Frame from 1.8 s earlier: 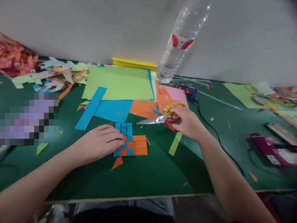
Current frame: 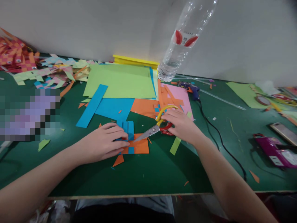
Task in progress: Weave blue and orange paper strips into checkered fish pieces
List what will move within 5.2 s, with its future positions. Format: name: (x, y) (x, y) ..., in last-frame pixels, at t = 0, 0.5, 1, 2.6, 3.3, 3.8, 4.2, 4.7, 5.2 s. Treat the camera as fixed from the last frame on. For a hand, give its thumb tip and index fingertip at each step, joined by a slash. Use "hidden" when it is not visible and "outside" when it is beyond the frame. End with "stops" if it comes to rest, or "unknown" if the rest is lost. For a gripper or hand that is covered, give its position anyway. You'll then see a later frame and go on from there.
scissors with red and yellow handles: (158, 128) (159, 129) (157, 129) (170, 114) stops
dark blue hot glue gun: (191, 89) (191, 89) (191, 89) (191, 89) (191, 88) (193, 87) (191, 86) (169, 99) (171, 98)
left hand: (123, 148)/(129, 147) (123, 148)/(129, 147) (123, 148)/(129, 147) (124, 148)/(129, 144) (119, 130)/(121, 126) (119, 129)/(121, 127) (121, 130)/(123, 129) (130, 128)/(131, 124) (132, 131)/(131, 122)
right hand: (170, 123)/(159, 122) (172, 123)/(160, 122) (170, 124)/(157, 122) (183, 109)/(186, 108) (195, 95)/(200, 94) (187, 90)/(191, 86) (195, 96)/(194, 94) (176, 108)/(175, 101) (179, 108)/(178, 100)

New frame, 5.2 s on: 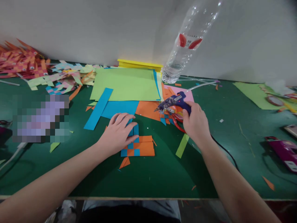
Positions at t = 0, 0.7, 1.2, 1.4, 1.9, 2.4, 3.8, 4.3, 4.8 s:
dark blue hot glue gun: (175, 101) (171, 103) (165, 110) (162, 112) (153, 117) stops
left hand: (137, 133)/(136, 125) (137, 134)/(137, 131) (135, 140)/(139, 144) (135, 146)/(132, 149) (134, 155)/(133, 155) (134, 155)/(132, 156) (135, 154)/(134, 155) (134, 153)/(134, 155) (135, 150)/(134, 153)
right hand: (184, 110)/(183, 102) (182, 112)/(180, 104) (172, 120)/(173, 110) (164, 124)/(170, 112) (160, 127)/(162, 115) (160, 127)/(161, 116) (164, 125)/(161, 113) stops

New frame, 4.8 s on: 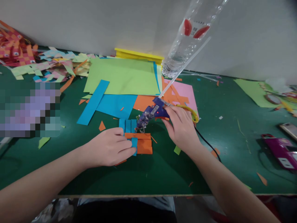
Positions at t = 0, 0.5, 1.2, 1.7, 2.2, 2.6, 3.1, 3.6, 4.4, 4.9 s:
scissors with red and yellow handles: (181, 110) (181, 110) (181, 110) (181, 110) (181, 110) (181, 110) (181, 110) (181, 110) (180, 108) (175, 108)
dark blue hot glue gun: (152, 111) (153, 111) (158, 108) (181, 94) (195, 89) (201, 92) (201, 94) (199, 95) stops
left hand: (132, 147)/(131, 150) (132, 146)/(132, 150) (130, 142)/(134, 144) (130, 130)/(131, 130) (127, 125)/(127, 123) (129, 130)/(124, 135) (131, 135)/(125, 140) (132, 138)/(126, 141) (138, 154)/(130, 153) (137, 155)/(134, 153)
right hand: (165, 119)/(163, 108) (165, 119)/(163, 107) (163, 118)/(167, 105) (175, 109)/(187, 96) (188, 103)/(201, 91) (197, 100)/(207, 96) (202, 105)/(208, 97) (198, 103)/(202, 98) (178, 115)/(183, 111) (177, 117)/(178, 107)

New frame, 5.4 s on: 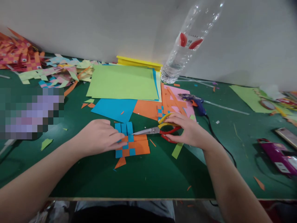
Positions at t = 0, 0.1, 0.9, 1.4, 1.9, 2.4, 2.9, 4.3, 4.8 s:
left hand: (127, 142)/(120, 139) (125, 139)/(119, 134) (121, 123)/(127, 121) (119, 122)/(128, 123) (122, 124)/(129, 123) (123, 125)/(129, 124) (124, 125)/(130, 124) (121, 124)/(129, 127) (121, 125)/(129, 128)
right hand: (168, 136)/(163, 126) (167, 135)/(163, 124) (167, 132)/(165, 123) (166, 131)/(164, 123) (166, 131)/(164, 122) (167, 132)/(164, 122) (167, 133)/(165, 122) (165, 134)/(162, 122) (165, 140)/(160, 131)

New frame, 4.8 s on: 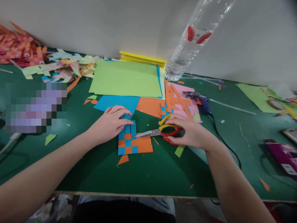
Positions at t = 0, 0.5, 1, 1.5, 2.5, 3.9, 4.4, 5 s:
scissors with red and yellow handles: (160, 132) (160, 128) (160, 132) (160, 131) (161, 119) (168, 111) (169, 112) (176, 106)
blue and orange woven paper piece with long strip ends: (135, 142) (135, 142) (134, 141) (135, 142) (135, 141) (140, 144) (140, 144) (142, 142)
left hand: (124, 122)/(132, 125) (125, 123)/(132, 125) (125, 122)/(132, 125) (126, 124)/(132, 126) (131, 141)/(128, 137) (130, 142)/(128, 128) (128, 157)/(121, 140) (131, 151)/(124, 138)
right hand: (168, 138)/(164, 129) (168, 135)/(163, 125) (169, 138)/(164, 129) (169, 137)/(164, 129) (168, 127)/(168, 117) (173, 118)/(176, 109) (172, 118)/(176, 112) (178, 114)/(184, 105)

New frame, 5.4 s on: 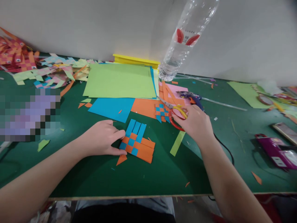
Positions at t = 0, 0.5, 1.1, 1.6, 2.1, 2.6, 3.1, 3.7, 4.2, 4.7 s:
left hand: (126, 151)/(120, 140) (129, 150)/(119, 140) (130, 129)/(134, 119) (130, 130)/(134, 123) (130, 130)/(134, 124) (130, 131)/(133, 122) (131, 131)/(132, 121) (131, 130)/(133, 119) (130, 130)/(134, 122) (131, 131)/(136, 120)
right hand: (173, 114)/(179, 110) (173, 115)/(181, 113) (144, 150)/(141, 143) (144, 151)/(140, 143) (140, 154)/(136, 135) (141, 154)/(135, 137) (141, 151)/(135, 134) stops

